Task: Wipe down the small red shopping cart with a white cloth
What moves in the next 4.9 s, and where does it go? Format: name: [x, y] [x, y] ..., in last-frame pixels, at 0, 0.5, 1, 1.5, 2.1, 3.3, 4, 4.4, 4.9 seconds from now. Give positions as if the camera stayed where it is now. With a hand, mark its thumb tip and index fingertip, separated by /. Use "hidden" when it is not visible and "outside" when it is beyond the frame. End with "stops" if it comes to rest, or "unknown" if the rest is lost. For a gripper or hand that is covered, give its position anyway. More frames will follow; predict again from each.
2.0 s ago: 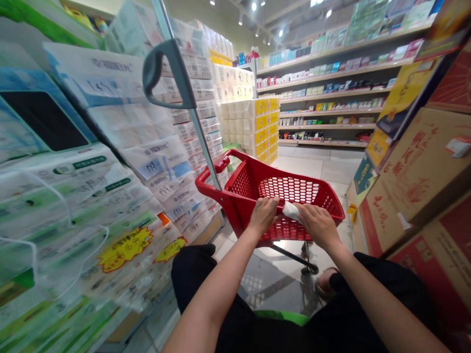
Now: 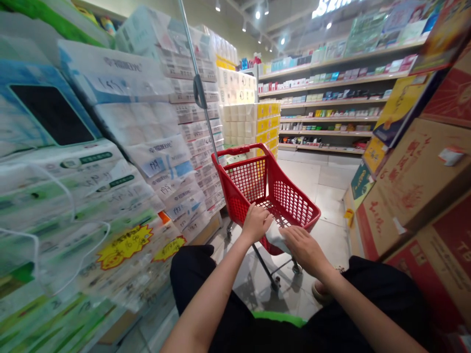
small red shopping cart: [263, 198] [263, 198] [262, 199] [257, 202] [258, 204] [273, 203] [285, 198] [287, 196] [288, 194]
white cloth: [278, 237] [285, 231] [299, 226] [267, 243] [278, 221] [289, 217] [299, 202] [278, 210] [298, 193]
left hand: [273, 215]/[272, 219] [264, 213]/[267, 215] [258, 218]/[263, 218] [238, 216]/[240, 213] [264, 250]/[254, 246] [272, 250]/[260, 242] [265, 224]/[261, 229] [264, 217]/[260, 215] [265, 223]/[259, 210]
right hand: [286, 240]/[279, 230] [291, 233]/[285, 225] [302, 228]/[297, 223] [278, 246]/[268, 236] [286, 217]/[276, 213] [294, 224]/[287, 215] [304, 206]/[299, 199] [282, 220]/[276, 207] [299, 200]/[295, 192]

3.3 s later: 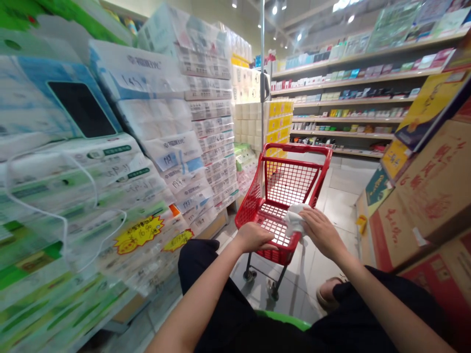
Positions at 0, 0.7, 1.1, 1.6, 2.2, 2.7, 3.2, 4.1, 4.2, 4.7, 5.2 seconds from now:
small red shopping cart: [281, 203] [293, 199] [296, 197] [297, 195] [299, 195] [296, 193] stops
white cloth: [297, 219] [308, 204] [286, 211] [308, 195] [305, 197] [289, 201] [314, 190] [279, 211] [292, 200] [278, 216] [297, 204]
left hand: [277, 250]/[265, 241] [272, 224]/[267, 228] [272, 216]/[267, 214] [272, 222]/[266, 209] [276, 223]/[268, 201] [276, 223]/[268, 203] [277, 223]/[271, 207] [272, 227]/[272, 202] [271, 226]/[271, 201] [272, 224]/[273, 199] [280, 230]/[280, 205]
right hand: [302, 226]/[295, 216] [313, 208]/[308, 201] [290, 220]/[284, 207] [308, 201]/[305, 194] [310, 208]/[303, 196] [300, 204]/[296, 197] [305, 194]/[302, 191] [282, 216]/[278, 208] [297, 206]/[292, 199] [270, 223]/[266, 215] [299, 207]/[296, 200]

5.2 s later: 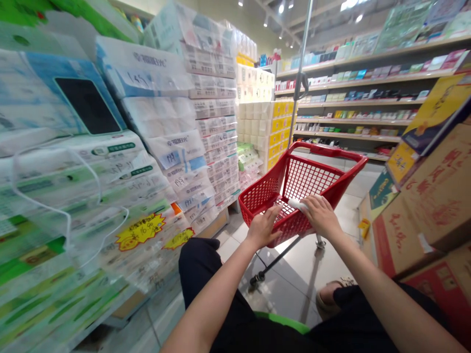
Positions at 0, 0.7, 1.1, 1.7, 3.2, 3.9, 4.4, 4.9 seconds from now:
white cloth: [300, 206] [308, 201] [286, 217] [299, 222] [284, 223] [306, 234] [287, 226] [297, 235]
left hand: [282, 232]/[283, 206] [287, 233]/[284, 206] [284, 228]/[282, 204] [270, 226]/[266, 211] [278, 227]/[282, 213] [306, 237]/[307, 230] [290, 228]/[292, 219] [296, 234]/[302, 229]
right hand: [303, 209]/[300, 202] [312, 206]/[308, 199] [286, 221]/[283, 213] [300, 227]/[295, 219] [285, 225]/[281, 216] [319, 218]/[310, 215] [316, 220]/[317, 226] [314, 225]/[307, 219]

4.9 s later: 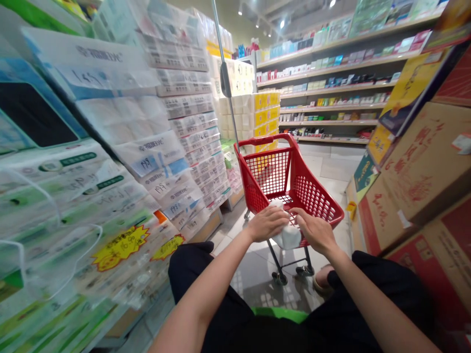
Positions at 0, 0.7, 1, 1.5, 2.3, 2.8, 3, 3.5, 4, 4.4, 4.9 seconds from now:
small red shopping cart: [283, 188] [287, 192] [287, 192] [283, 189] [280, 188] [268, 188] [264, 185] [258, 185] [253, 186] [252, 188] [250, 189]
white cloth: [286, 229] [288, 229] [263, 198] [271, 208] [263, 197] [264, 215] [258, 213] [250, 212] [261, 225] [273, 226] [253, 229]
left hand: [284, 228]/[290, 222] [298, 232]/[298, 222] [263, 201]/[273, 197] [278, 211]/[281, 209] [267, 200]/[271, 199] [271, 221]/[275, 220] [263, 213]/[268, 211] [258, 222]/[257, 208] [258, 223]/[253, 218] [271, 224]/[269, 222] [247, 217]/[248, 206]
right hand: [300, 217]/[294, 212] [309, 224]/[304, 226] [308, 226]/[307, 230] [299, 223]/[299, 228] [290, 221]/[287, 218] [295, 215]/[294, 213] [302, 215]/[302, 213] [279, 215]/[284, 213] [274, 219]/[278, 219] [273, 224]/[276, 225] [256, 223]/[258, 209]

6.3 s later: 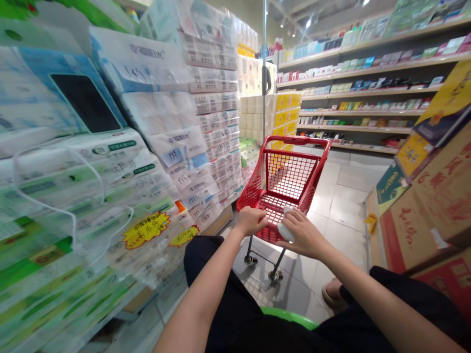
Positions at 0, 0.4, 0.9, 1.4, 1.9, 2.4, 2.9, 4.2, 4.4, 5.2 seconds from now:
small red shopping cart: [283, 191] [286, 192] [285, 193] [285, 193] [285, 193] [275, 194] [274, 193] [288, 195] [289, 195] [298, 197]
white cloth: [287, 227] [305, 227] [300, 224] [299, 217] [288, 214] [294, 222] [285, 226] [300, 205] [320, 186] [282, 228]
left hand: [267, 218]/[263, 223] [274, 220]/[274, 212] [279, 202]/[279, 205] [279, 204]/[277, 209] [284, 195]/[280, 191] [290, 243]/[294, 238] [272, 236]/[265, 228] [258, 218]/[256, 229] [251, 218]/[250, 228] [263, 217]/[264, 223]
right hand: [282, 236]/[281, 228] [305, 222]/[291, 211] [314, 200]/[294, 203] [311, 205]/[310, 201] [304, 203]/[303, 199] [312, 214]/[292, 207] [286, 233]/[280, 222] [304, 201]/[302, 200] [321, 188]/[318, 184] [285, 225]/[285, 224]

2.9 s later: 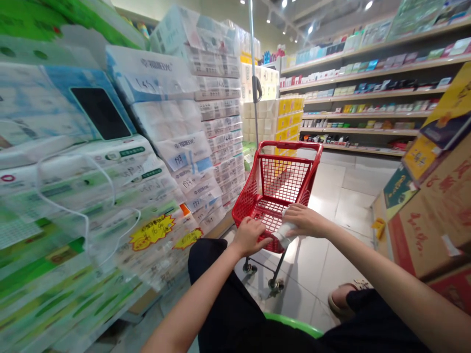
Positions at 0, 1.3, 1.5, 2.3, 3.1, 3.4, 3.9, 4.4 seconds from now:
small red shopping cart: [276, 197] [290, 199] [291, 200] [299, 201] [300, 197] stops
white cloth: [287, 230] [303, 209] [322, 191] [284, 232] [308, 234] [281, 228] [308, 234] [292, 235]
left hand: [274, 240]/[267, 232] [260, 222]/[258, 233] [254, 222]/[252, 232] [265, 221]/[266, 228] [281, 232]/[279, 223] [277, 230]/[280, 222] [286, 238]/[282, 225] [289, 240]/[296, 221]
right hand: [288, 237]/[283, 226] [306, 206]/[304, 205] [323, 192]/[320, 188] [287, 229]/[288, 228] [308, 235]/[312, 231] [281, 229]/[287, 228] [308, 236]/[314, 231] [294, 237]/[299, 233]

